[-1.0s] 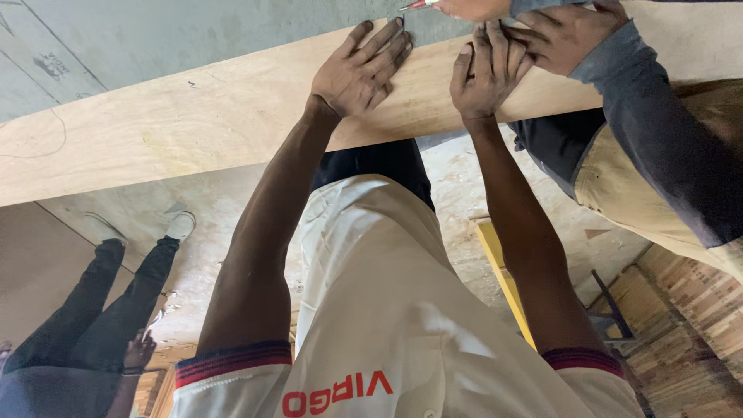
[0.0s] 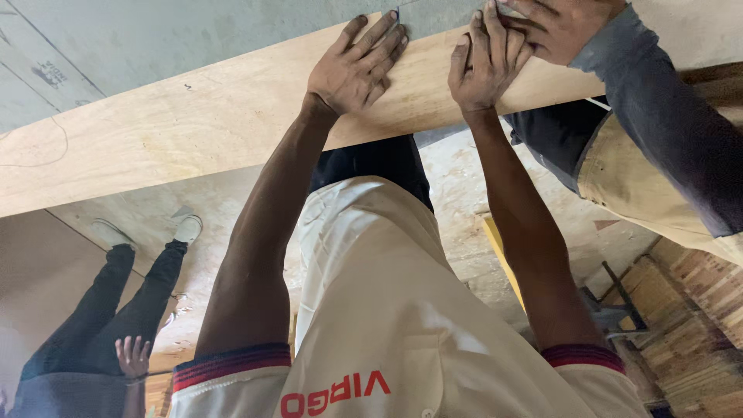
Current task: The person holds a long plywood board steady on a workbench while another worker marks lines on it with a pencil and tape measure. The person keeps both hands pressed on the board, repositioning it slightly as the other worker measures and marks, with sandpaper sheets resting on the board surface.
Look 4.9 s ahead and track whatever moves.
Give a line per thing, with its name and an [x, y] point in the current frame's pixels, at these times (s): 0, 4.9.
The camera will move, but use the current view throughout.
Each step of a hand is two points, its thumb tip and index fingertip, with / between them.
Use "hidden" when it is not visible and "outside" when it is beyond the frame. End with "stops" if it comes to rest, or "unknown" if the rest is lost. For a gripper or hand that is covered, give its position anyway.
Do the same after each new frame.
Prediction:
long plywood board: [337, 89] [265, 113]
right hand: [463, 38]/[476, 14] [312, 137]/[318, 144]

